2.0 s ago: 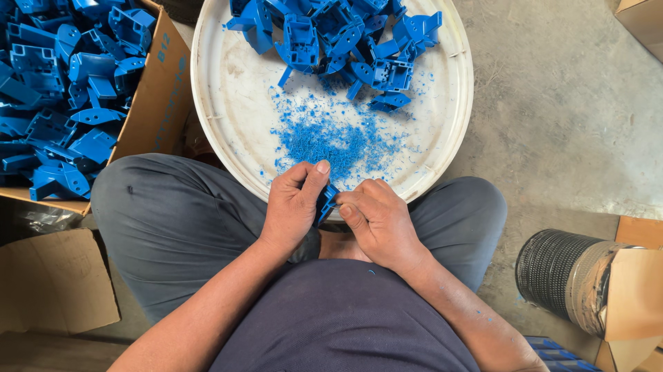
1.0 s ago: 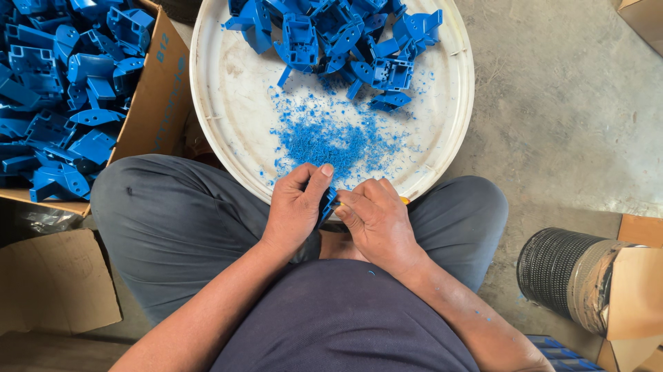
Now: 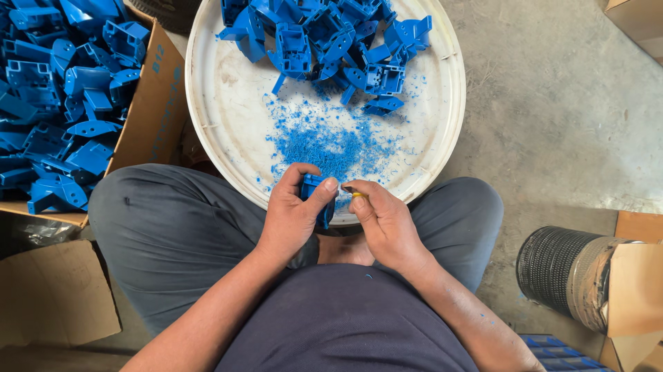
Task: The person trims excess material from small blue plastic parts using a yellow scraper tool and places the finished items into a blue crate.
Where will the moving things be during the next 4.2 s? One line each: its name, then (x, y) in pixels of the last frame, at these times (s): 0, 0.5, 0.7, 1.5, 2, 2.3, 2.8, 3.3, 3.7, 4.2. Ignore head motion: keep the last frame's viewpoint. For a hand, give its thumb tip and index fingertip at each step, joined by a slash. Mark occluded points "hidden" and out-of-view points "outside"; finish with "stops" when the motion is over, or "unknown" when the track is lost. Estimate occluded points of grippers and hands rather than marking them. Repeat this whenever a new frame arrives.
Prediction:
blue plastic part: (318, 200) (326, 206) (327, 208) (324, 211) (325, 213) (323, 213) (322, 208) stops
yellow scraper tool: (355, 194) (357, 201) (350, 204) (346, 206) (344, 210) (342, 212) stops
left hand: (333, 183)/(326, 180) (320, 174)/(322, 187) (325, 176)/(323, 190) (326, 177)/(323, 194) (327, 178)/(323, 196) (326, 178)/(323, 196) (321, 174)/(319, 191) stops
right hand: (356, 199)/(346, 185) (326, 236)/(347, 198) (319, 242)/(342, 200) (315, 248)/(343, 207) (315, 253)/(343, 211) (314, 245)/(343, 212) (313, 239)/(346, 224) stops

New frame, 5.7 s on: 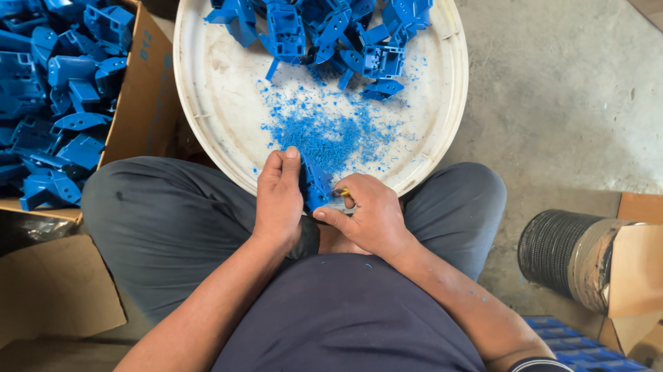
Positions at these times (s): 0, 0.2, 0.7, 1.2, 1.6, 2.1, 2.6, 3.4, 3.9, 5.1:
yellow scraper tool: (343, 192) (341, 193) (338, 197) (339, 204) (340, 210) (348, 184) (332, 185) (358, 192) (339, 200) (350, 197)
left hand: (291, 151)/(299, 170) (294, 151)/(302, 172) (298, 152)/(303, 174) (303, 152)/(305, 174) (295, 147)/(298, 168) (306, 152)/(308, 166) (317, 157)/(314, 170) (308, 156)/(312, 163) (292, 151)/(301, 178) (309, 154)/(306, 144)
right hand: (316, 215)/(338, 196) (314, 218)/(337, 196) (313, 217)/(337, 198) (314, 216)/(344, 209) (317, 221)/(342, 215) (351, 174)/(346, 177) (335, 182)/(346, 184) (325, 207)/(340, 172) (314, 218)/(340, 201) (321, 211)/(340, 198)

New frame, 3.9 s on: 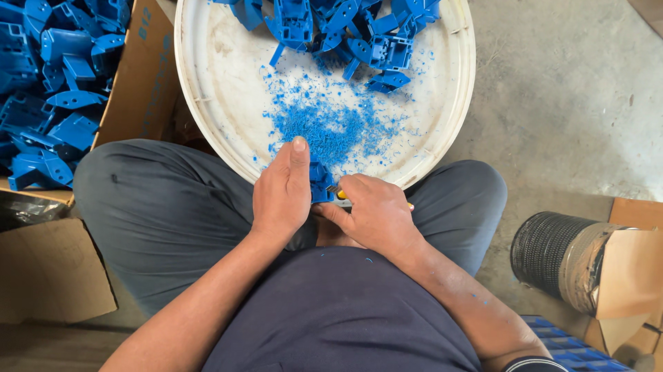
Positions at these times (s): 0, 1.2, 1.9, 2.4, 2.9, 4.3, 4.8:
yellow scraper tool: (342, 194) (354, 192) (359, 177) (351, 180) (348, 187) (355, 183) (355, 180)
left hand: (297, 142)/(304, 170) (315, 145)/(311, 135) (316, 150)/(315, 151) (315, 155)/(313, 158) (316, 155)/(310, 158) (301, 154)/(318, 163) (309, 157)/(320, 168)
right hand: (316, 211)/(343, 195) (324, 204)/(344, 192) (332, 214)/(340, 179) (319, 228)/(348, 191) (315, 221)/(348, 198) (328, 199)/(341, 186) (322, 207)/(349, 187)

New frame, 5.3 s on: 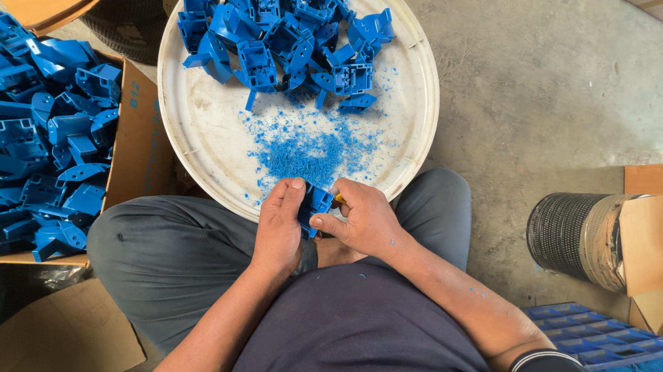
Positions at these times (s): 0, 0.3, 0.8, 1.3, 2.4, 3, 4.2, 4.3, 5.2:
yellow scraper tool: (339, 198) (334, 202) (333, 213) (336, 198) (335, 200) (330, 208) (330, 205) (330, 206) (343, 201)
left hand: (296, 182)/(309, 190) (299, 182)/(310, 191) (281, 179)/(297, 186) (284, 179)/(302, 185) (290, 179)/(309, 192) (284, 180)/(298, 193) (293, 185)/(303, 194) stops
right hand: (312, 227)/(338, 205) (309, 223)/(336, 207) (311, 221)/(336, 219) (310, 223)/(334, 201) (307, 223)/(333, 204) (312, 215)/(342, 223) (307, 220)/(338, 212) (308, 219)/(338, 213) (314, 210)/(329, 196)

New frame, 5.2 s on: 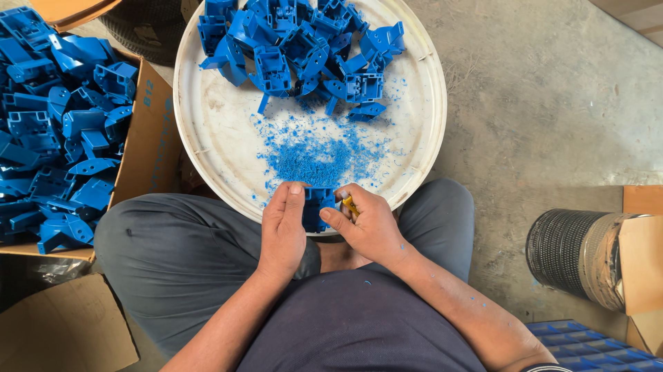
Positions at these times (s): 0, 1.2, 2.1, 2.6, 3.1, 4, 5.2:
yellow scraper tool: (350, 206) (340, 219) (337, 209) stops
left hand: (298, 187)/(313, 195) (310, 205)/(311, 198) (308, 187)/(314, 207) (308, 187)/(312, 208) (309, 186)/(311, 207) (307, 183)/(309, 206) (304, 183)/(308, 207)
right hand: (322, 214)/(336, 201) (316, 225)/(343, 226) (311, 253)/(335, 211) (310, 252)/(337, 213) (311, 249)/(337, 216) (309, 246)/(335, 222) (309, 251)/(333, 213)

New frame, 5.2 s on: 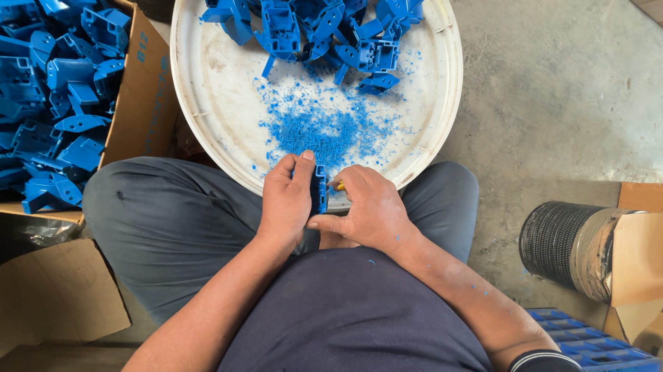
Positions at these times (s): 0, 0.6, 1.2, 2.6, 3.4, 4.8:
blue plastic part: (319, 190) (319, 189) (316, 187) (314, 175) (322, 189) (317, 183)
yellow scraper tool: (340, 187) (337, 193) (338, 199) (342, 192) (335, 170) (358, 208)
left hand: (309, 154)/(311, 180) (308, 153)/(309, 180) (304, 150)/(309, 174) (288, 152)/(294, 157) (312, 154)/(315, 169) (304, 150)/(302, 168)
right hand: (311, 226)/(338, 188) (310, 227)/(340, 194) (308, 223)/(342, 201) (317, 197)/(340, 200) (338, 165)/(349, 166) (336, 206)/(345, 200)

